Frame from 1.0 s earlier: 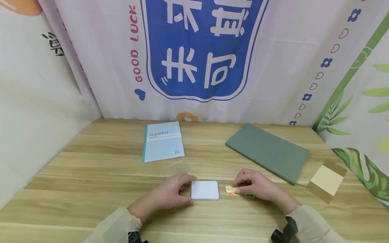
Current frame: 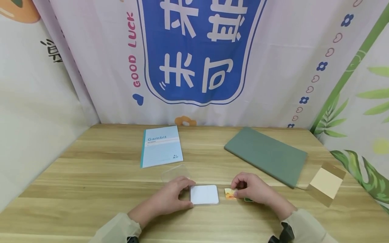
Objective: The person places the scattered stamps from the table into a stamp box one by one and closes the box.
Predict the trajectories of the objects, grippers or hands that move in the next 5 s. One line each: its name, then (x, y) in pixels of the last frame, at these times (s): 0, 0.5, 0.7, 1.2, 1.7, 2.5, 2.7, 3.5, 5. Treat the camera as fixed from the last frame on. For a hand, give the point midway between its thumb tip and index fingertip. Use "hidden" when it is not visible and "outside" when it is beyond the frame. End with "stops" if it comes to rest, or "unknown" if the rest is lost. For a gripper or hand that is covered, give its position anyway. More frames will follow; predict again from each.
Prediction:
orange and yellow stamp: (231, 194) (231, 194) (231, 192) (229, 192) (219, 192) (203, 195) (202, 195) (198, 194) (198, 193)
right hand: (227, 191) (227, 190) (228, 188) (226, 187) (217, 187) (201, 190) (200, 189) (195, 189) (220, 180)

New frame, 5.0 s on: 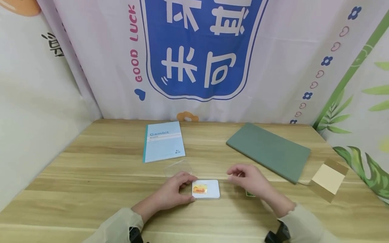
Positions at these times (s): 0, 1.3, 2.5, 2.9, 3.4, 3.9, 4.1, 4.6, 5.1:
green stamp: (250, 194) (250, 190) (232, 183) (220, 186) (215, 187) stops
left hand: (192, 189) (192, 188) (192, 189) (192, 189) (192, 189) (192, 189) (192, 189) (192, 189) (180, 175)
right hand: (222, 176) (244, 188) (228, 179) (215, 182) (210, 183) (208, 184) (208, 183) (208, 182) (203, 165)

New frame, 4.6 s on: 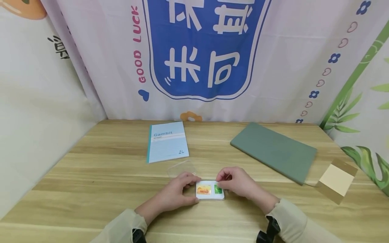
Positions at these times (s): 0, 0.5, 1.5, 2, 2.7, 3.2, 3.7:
clear plastic box lid: (182, 169) (182, 169) (181, 172) (182, 172) (185, 170) (195, 170) (204, 174)
left hand: (196, 190) (184, 175) (169, 177) (171, 175) (174, 172) (181, 172) (190, 174)
right hand: (212, 182) (207, 166) (184, 167) (182, 170) (187, 168) (197, 167) (207, 173)

